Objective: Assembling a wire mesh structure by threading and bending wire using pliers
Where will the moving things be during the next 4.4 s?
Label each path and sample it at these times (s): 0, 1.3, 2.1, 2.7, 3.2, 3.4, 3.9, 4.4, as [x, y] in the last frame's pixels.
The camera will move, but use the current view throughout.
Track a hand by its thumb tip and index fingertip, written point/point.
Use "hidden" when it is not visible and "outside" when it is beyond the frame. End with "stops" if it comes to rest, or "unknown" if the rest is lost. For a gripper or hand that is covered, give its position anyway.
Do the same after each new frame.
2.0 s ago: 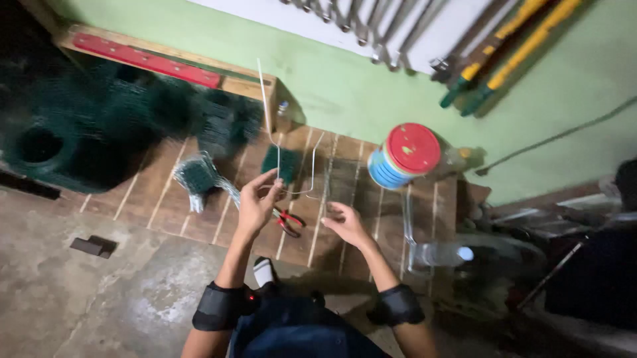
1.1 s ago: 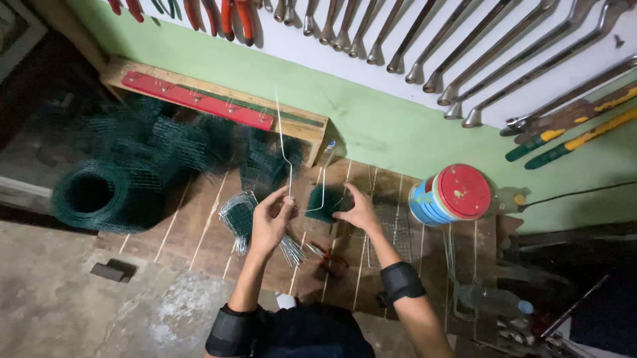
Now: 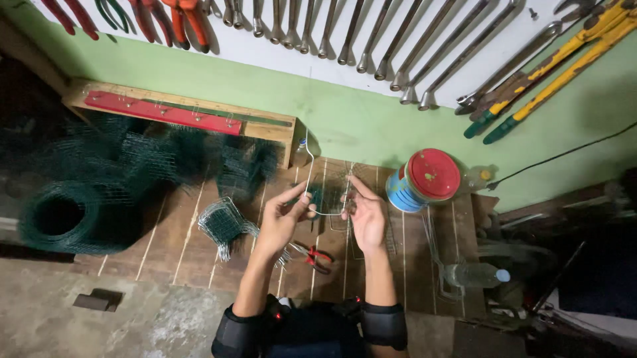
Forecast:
bent silver wire frame: [311, 184] [323, 187] [322, 185] [321, 175] [315, 172] [314, 171] [321, 176] [326, 178]
left hand: [307, 198]/[309, 183] [312, 210]/[318, 191] [306, 206]/[307, 182] [339, 217]/[327, 184] [331, 217]/[319, 181] [329, 218]/[314, 182] [331, 229]/[316, 185] [329, 232]/[320, 186]
right hand: [362, 195]/[349, 178] [360, 194]/[368, 186] [360, 191]/[363, 191] [355, 194]/[360, 194] [359, 194]/[355, 184] [358, 196]/[356, 181] [362, 208]/[363, 191] [361, 215]/[362, 204]

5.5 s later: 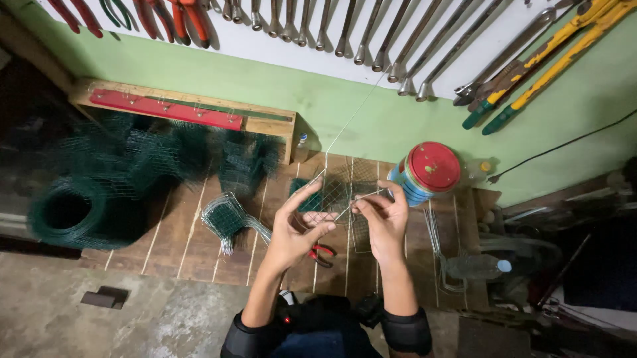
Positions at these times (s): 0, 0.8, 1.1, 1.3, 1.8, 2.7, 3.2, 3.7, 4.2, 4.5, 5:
bent silver wire frame: [321, 174] [321, 175] [324, 177] [324, 177] [320, 174] [324, 178] [323, 174] [322, 175] [308, 172] [307, 170] [294, 165]
green wire mesh square: [331, 194] [332, 193] [334, 194] [334, 194] [330, 196] [334, 196] [335, 194] [334, 194] [316, 195] [315, 194] [303, 191]
left hand: [329, 226]/[320, 183] [336, 224]/[327, 189] [340, 224]/[331, 191] [341, 225]/[331, 191] [331, 231]/[321, 186] [335, 235]/[329, 190] [336, 230]/[328, 187] [340, 229]/[330, 189] [325, 224]/[312, 184] [324, 224]/[311, 186] [315, 218]/[299, 179]
right hand: [361, 202]/[378, 182] [363, 199]/[376, 184] [363, 199]/[380, 195] [363, 198]/[381, 198] [365, 205]/[362, 199] [373, 210]/[361, 202] [374, 203]/[394, 187] [368, 203]/[384, 186] [343, 199]/[352, 181] [301, 248]/[302, 218] [313, 252]/[314, 238]

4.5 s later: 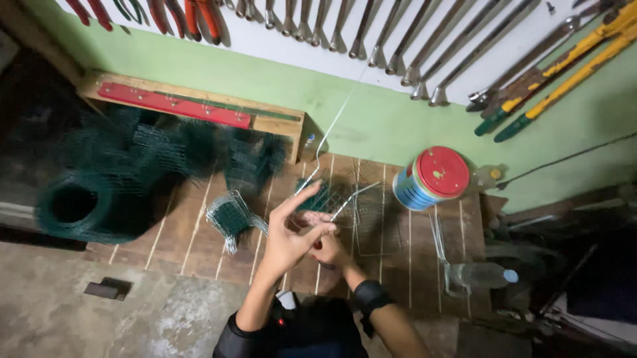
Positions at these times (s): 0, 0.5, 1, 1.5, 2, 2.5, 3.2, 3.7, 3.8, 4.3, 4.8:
bent silver wire frame: [316, 171] [302, 164] [310, 162] [314, 172] [316, 174] [326, 172] [339, 194] [339, 207] [339, 206] [328, 170] [317, 158]
green wire mesh square: [322, 196] [310, 191] [319, 186] [322, 190] [323, 193] [329, 196] [325, 203] [328, 210] [328, 210] [329, 188] [320, 175]
red-handled needle-nose pliers: [318, 247] [318, 249] [346, 231] [362, 200] [361, 198] [372, 207] [365, 216] [358, 222] [357, 223] [358, 206] [345, 185]
left hand: [331, 227]/[319, 187] [321, 219]/[307, 179] [324, 213]/[312, 178] [324, 215]/[315, 184] [327, 219]/[318, 184] [325, 233]/[322, 181] [323, 216]/[331, 201] [317, 229]/[334, 212] [316, 229]/[335, 213] [324, 210]/[322, 185] [319, 195]/[314, 168]
right hand: [303, 247]/[306, 217] [315, 251]/[316, 237] [355, 222]/[348, 230] [357, 208]/[357, 201] [356, 206]/[354, 203] [360, 206]/[365, 195] [367, 209]/[354, 203] [360, 214]/[350, 201] [360, 213]/[347, 202] [358, 205]/[346, 208] [352, 192]/[341, 194]

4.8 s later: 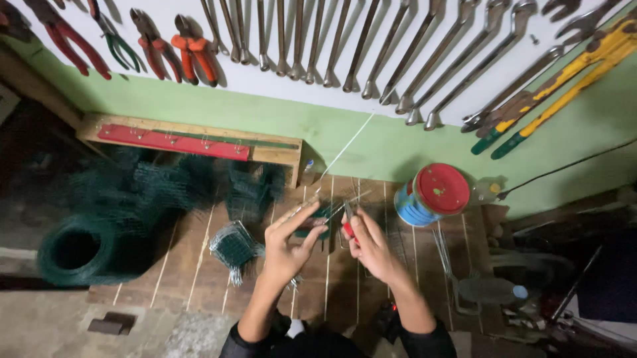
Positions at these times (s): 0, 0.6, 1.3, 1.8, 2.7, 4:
bent silver wire frame: [318, 191] [317, 187] [338, 186] [345, 189] [343, 207] [367, 230]
green wire mesh square: [322, 209] [325, 204] [350, 209] [359, 213] [360, 223] [391, 214]
red-handled needle-nose pliers: [348, 226] [355, 220] [395, 219] [400, 224] [403, 213] [434, 224]
left hand: [322, 228]/[316, 203] [324, 224]/[319, 194] [357, 241]/[343, 194] [361, 250]/[349, 198] [334, 223]/[327, 196] [391, 243]/[382, 239]
right hand: [355, 220]/[344, 222] [362, 214]/[351, 221] [391, 221]/[390, 211] [396, 225]/[397, 217] [391, 213]/[389, 217] [429, 216]/[422, 212]

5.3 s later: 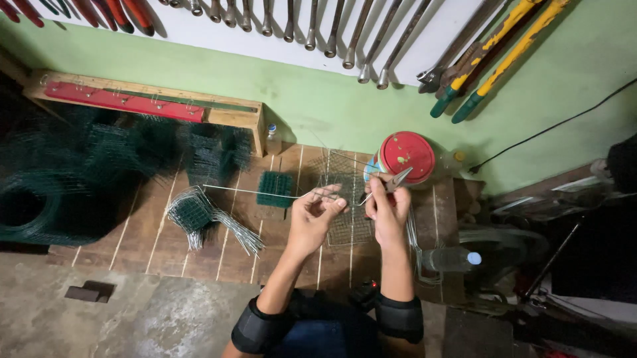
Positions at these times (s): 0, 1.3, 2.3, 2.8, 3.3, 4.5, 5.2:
bent silver wire frame: [326, 197] [327, 199] [326, 199] [327, 202] [319, 194] [305, 198] [291, 198]
green wire mesh square: [346, 179] [347, 180] [346, 180] [344, 181] [334, 173] [321, 174] [312, 174]
red-handled needle-nose pliers: [389, 186] [391, 185] [391, 184] [392, 185] [385, 188] [355, 212] [346, 207]
left hand: [341, 203]/[339, 199] [341, 204]/[339, 188] [339, 203]/[338, 187] [347, 207]/[345, 194] [327, 194]/[322, 181] [312, 196]/[308, 183] [302, 199]/[299, 187]
right hand: [375, 182]/[371, 176] [380, 176]/[376, 176] [381, 174]/[378, 178] [381, 174]/[379, 174] [358, 187]/[373, 166] [328, 202]/[335, 195] [322, 204]/[341, 192]

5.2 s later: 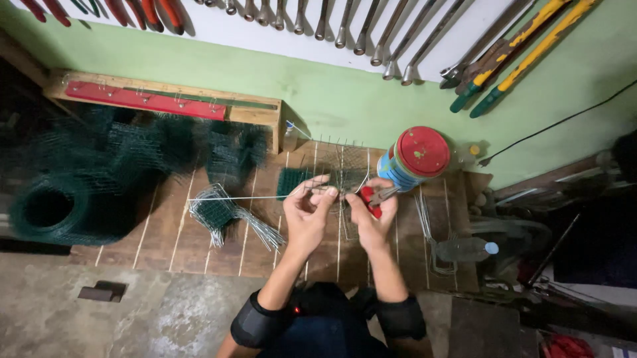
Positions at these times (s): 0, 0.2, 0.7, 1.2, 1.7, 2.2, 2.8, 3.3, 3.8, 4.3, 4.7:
bent silver wire frame: [320, 191] [321, 192] [317, 194] [316, 193] [314, 193] [307, 190] [306, 190] [308, 192] [308, 191] [307, 198] [308, 202]
green wire mesh square: [340, 167] [338, 168] [334, 170] [335, 173] [327, 171] [317, 168] [314, 167] [318, 168] [320, 166] [325, 181] [330, 183]
red-handled needle-nose pliers: [374, 199] [367, 200] [368, 199] [368, 203] [364, 204] [337, 193] [340, 192] [346, 195] [353, 192] [341, 216] [340, 217]
left hand: [333, 191]/[328, 179] [329, 192]/[325, 181] [327, 192]/[323, 179] [334, 197]/[326, 179] [326, 193]/[319, 180] [322, 190]/[311, 168] [322, 190]/[314, 169] [322, 192]/[316, 171] [326, 191]/[318, 170] [330, 194]/[326, 185] [328, 195]/[327, 186]
right hand: [350, 196]/[369, 184] [345, 197]/[363, 185] [347, 196]/[362, 195] [346, 198]/[362, 197] [347, 192]/[351, 189] [337, 193]/[333, 193] [339, 191]/[338, 191] [343, 189]/[347, 181] [344, 189]/[353, 178] [348, 202]/[338, 211] [346, 201]/[334, 209]

